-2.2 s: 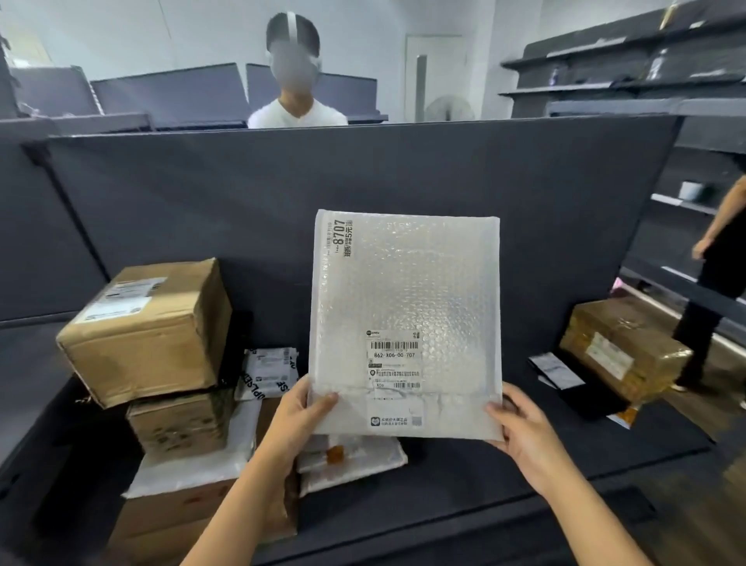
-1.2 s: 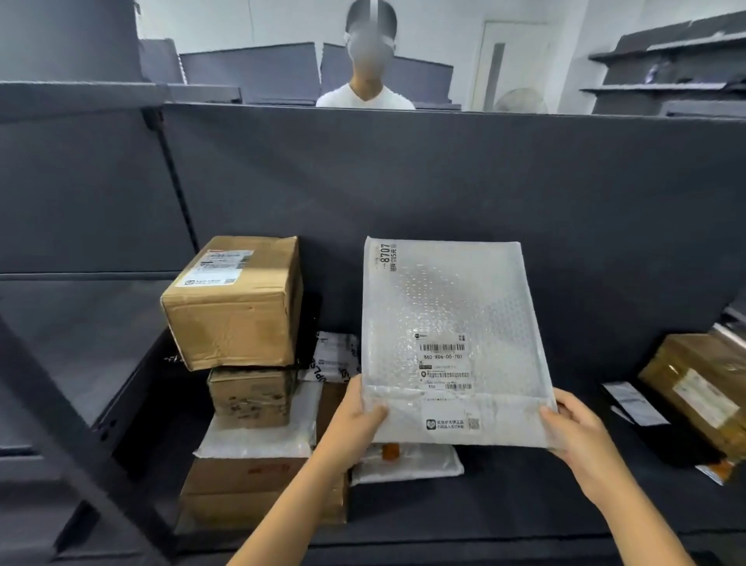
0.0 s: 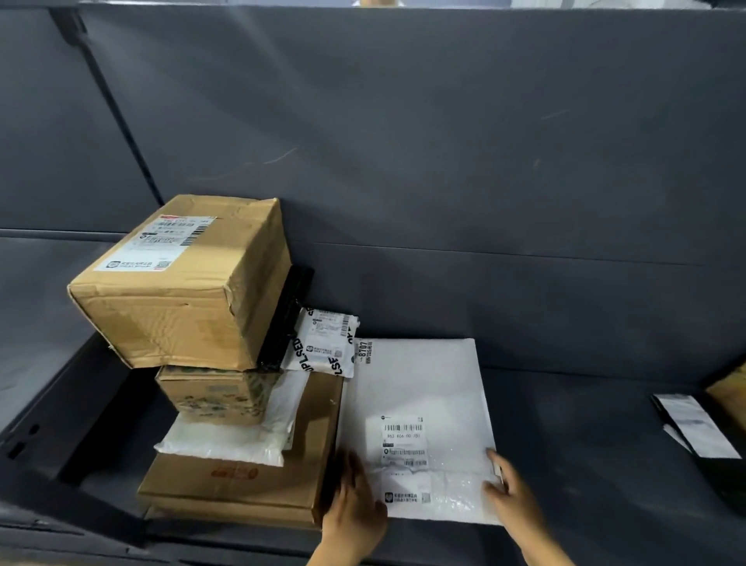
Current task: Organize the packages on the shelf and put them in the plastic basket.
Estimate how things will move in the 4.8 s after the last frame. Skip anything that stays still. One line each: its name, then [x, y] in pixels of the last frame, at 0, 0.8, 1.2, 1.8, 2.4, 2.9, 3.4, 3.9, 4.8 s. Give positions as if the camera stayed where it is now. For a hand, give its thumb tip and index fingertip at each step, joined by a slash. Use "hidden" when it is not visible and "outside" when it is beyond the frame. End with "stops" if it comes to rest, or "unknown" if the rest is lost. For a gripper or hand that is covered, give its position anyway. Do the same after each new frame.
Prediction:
white bubble mailer printed 8707: [417, 426] [421, 409] stops
cardboard box with yellow tape: [731, 400] [731, 400] [731, 400] [731, 400] outside outside outside [616, 422] [612, 364]
left hand: [374, 487]/[342, 442] [471, 446]/[453, 388] [604, 499]/[596, 427] [745, 482]/[714, 403] outside outside/[739, 364] outside/[725, 320] [610, 311]/[585, 379] [535, 361]/[551, 312]
right hand: [484, 484]/[484, 448] [574, 498]/[596, 466] outside outside outside outside outside outside/[662, 423] [692, 458]/[742, 381]

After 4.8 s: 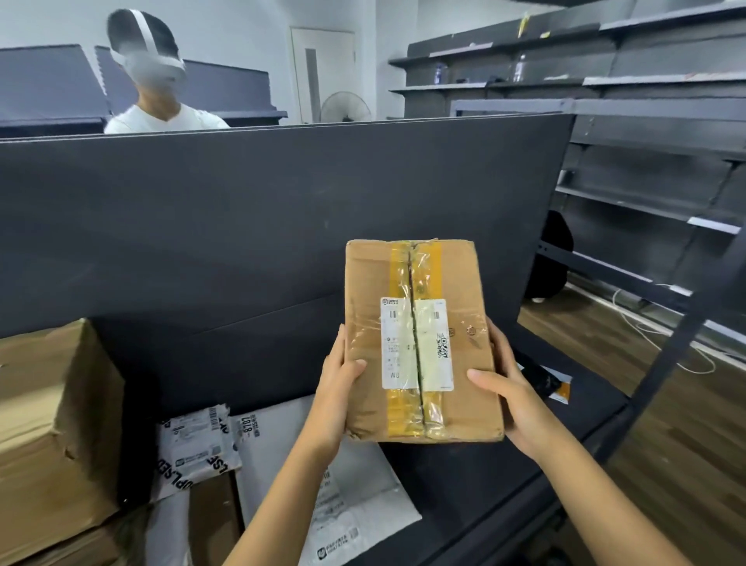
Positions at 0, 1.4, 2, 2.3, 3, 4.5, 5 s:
cardboard box with yellow tape: [420, 341] [410, 417] [398, 403] [400, 419] stops
black plastic package with white label: [536, 376] [536, 376] [536, 376] [516, 364] [527, 386] [398, 355] [375, 360]
left hand: [371, 360]/[371, 323] [406, 430]/[371, 408] [430, 399]/[399, 371] [487, 401]/[460, 370] [483, 394]/[459, 376] [371, 376]/[382, 348] [343, 377]/[351, 347]
right hand: [467, 373]/[471, 319] [447, 412]/[435, 381] [446, 393]/[449, 374] [539, 393]/[534, 389] [543, 413]/[546, 409] [414, 405]/[403, 384] [418, 383]/[413, 362]

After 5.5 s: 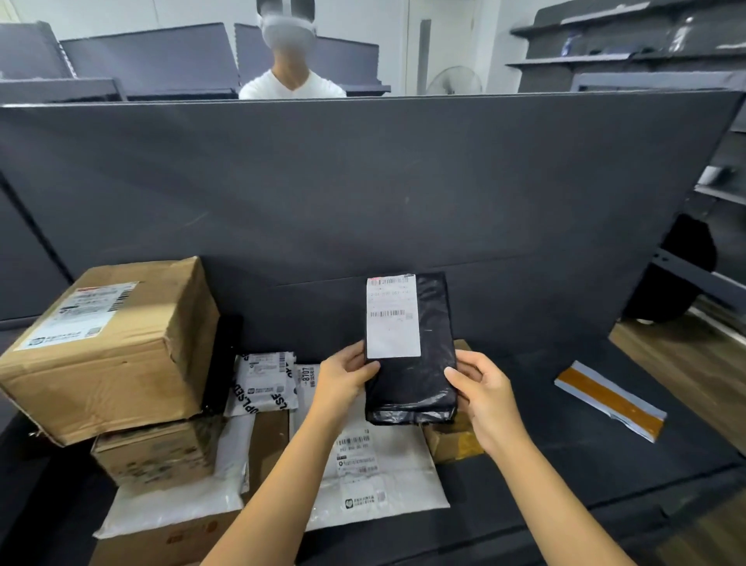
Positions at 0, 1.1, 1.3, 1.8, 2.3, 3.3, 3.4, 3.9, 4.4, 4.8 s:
black plastic package with white label: [409, 348] [360, 427] [355, 439] stops
small white and orange pouch: [610, 400] [610, 400] [610, 400] [610, 400] [615, 390] [548, 346] [527, 347] [450, 345] [404, 363] [388, 372]
left hand: [377, 368]/[379, 342] [387, 410]/[365, 379] [467, 400]/[443, 365] [606, 425]/[604, 392] [602, 430]/[599, 406] [488, 346]/[474, 347] [485, 358]/[482, 376] [421, 329]/[432, 318] [381, 334]/[394, 326] [365, 339]/[378, 328]
right hand: [446, 371]/[446, 354] [402, 410]/[398, 387] [484, 400]/[482, 376] [669, 451]/[672, 435] [649, 431]/[640, 425] [587, 363]/[600, 376] [571, 364]/[581, 378] [496, 356]/[493, 345] [450, 345]/[443, 334] [439, 361]/[431, 351]

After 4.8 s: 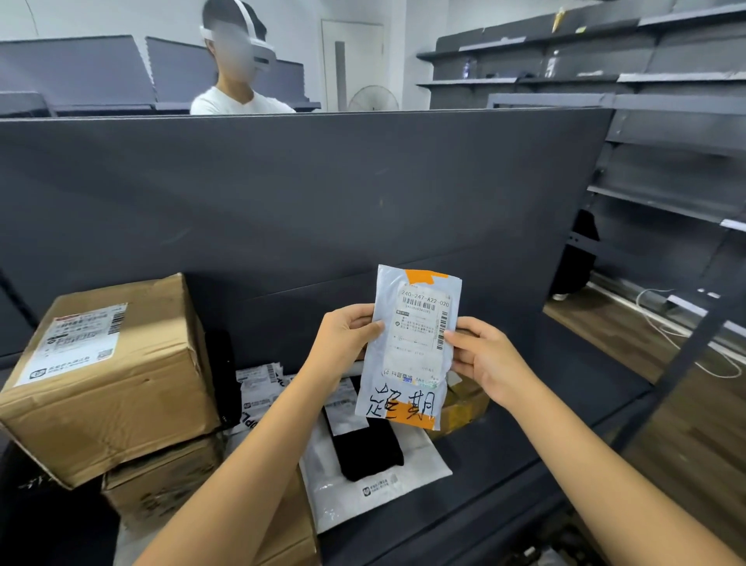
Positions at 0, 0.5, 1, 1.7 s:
small white and orange pouch: [409, 347] [459, 391] [692, 504] outside
left hand: [380, 323]/[391, 311] [439, 365]/[455, 355] [645, 465]/[662, 460] outside
right hand: [444, 333]/[436, 326] [503, 379]/[494, 372] [731, 523]/[721, 509] outside

